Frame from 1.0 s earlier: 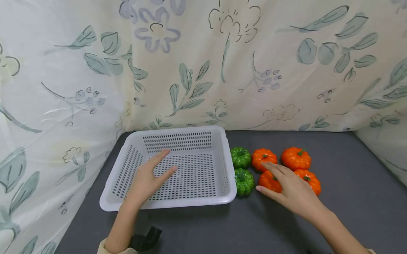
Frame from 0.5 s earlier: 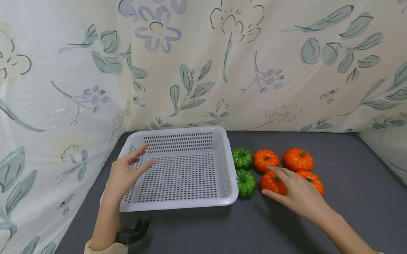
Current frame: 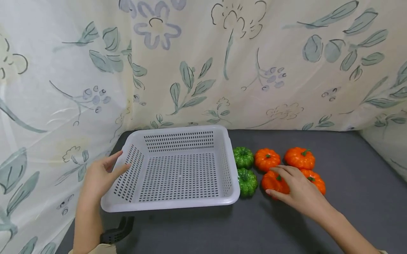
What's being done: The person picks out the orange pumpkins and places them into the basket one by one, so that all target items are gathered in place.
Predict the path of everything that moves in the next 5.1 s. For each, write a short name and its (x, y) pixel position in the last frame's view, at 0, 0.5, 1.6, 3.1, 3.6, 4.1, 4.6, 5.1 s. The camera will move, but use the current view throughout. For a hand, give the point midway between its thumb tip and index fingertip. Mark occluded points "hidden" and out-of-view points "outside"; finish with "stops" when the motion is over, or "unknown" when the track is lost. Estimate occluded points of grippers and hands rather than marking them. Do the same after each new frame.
green pumpkin: (246, 183) (246, 183) (246, 183) (247, 180) (247, 180) (250, 180) (260, 180) (270, 179)
left hand: (126, 157) (118, 165) (115, 169) (119, 177) (118, 181) (118, 181) (118, 175) (117, 174)
right hand: (271, 182) (273, 180) (265, 179) (244, 182) (245, 182) (249, 181) (260, 180) (270, 180)

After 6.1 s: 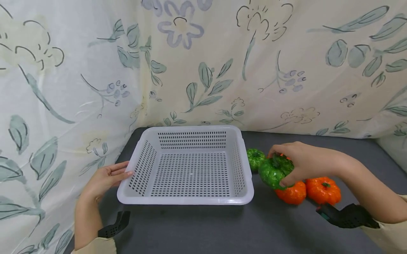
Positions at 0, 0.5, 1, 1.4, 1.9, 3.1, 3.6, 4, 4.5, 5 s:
green pumpkin: (277, 171) (250, 166) (222, 171) (223, 178) (220, 180) (222, 185) stops
right hand: (275, 173) (249, 167) (220, 170) (218, 177) (215, 179) (228, 169) (262, 167) (281, 169) (297, 173) (295, 176)

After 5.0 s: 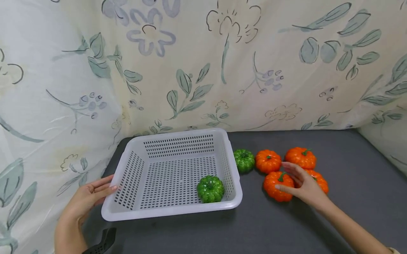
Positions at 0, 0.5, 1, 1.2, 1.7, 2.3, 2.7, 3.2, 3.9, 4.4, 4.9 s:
orange pumpkin: (279, 186) (279, 186) (278, 187) (278, 186) (282, 175) (274, 167) (251, 155) (215, 146) (190, 150) (197, 157) (200, 161)
right hand: (282, 175) (279, 179) (276, 182) (277, 181) (282, 169) (272, 160) (250, 150) (213, 141) (185, 148) (192, 157) (196, 161)

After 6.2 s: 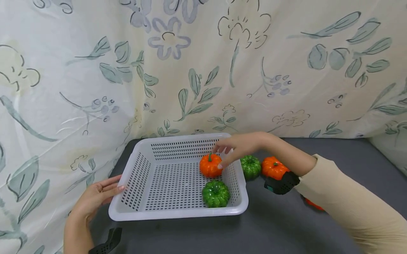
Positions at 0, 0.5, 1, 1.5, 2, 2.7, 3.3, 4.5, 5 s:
orange pumpkin: (313, 203) (313, 203) (313, 203) (313, 203) (313, 203) (313, 203) (315, 194) (316, 197) (312, 196)
right hand: (217, 161) (236, 171) (256, 178) (289, 185) (311, 190) (316, 189) (314, 188) (314, 187) (307, 183)

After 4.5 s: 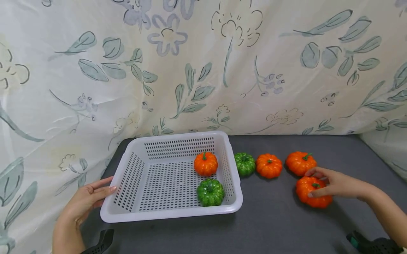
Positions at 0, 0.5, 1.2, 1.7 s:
orange pumpkin: (314, 192) (310, 189) (295, 174) (270, 167)
right hand: (310, 185) (303, 180) (288, 166) (266, 156)

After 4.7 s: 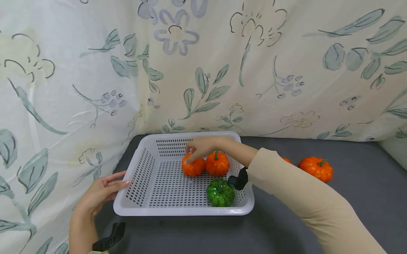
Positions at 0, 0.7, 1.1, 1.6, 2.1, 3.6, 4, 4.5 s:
right hand: (187, 160) (210, 163) (236, 173) (269, 181) (281, 176) (283, 161) (281, 163) (280, 165)

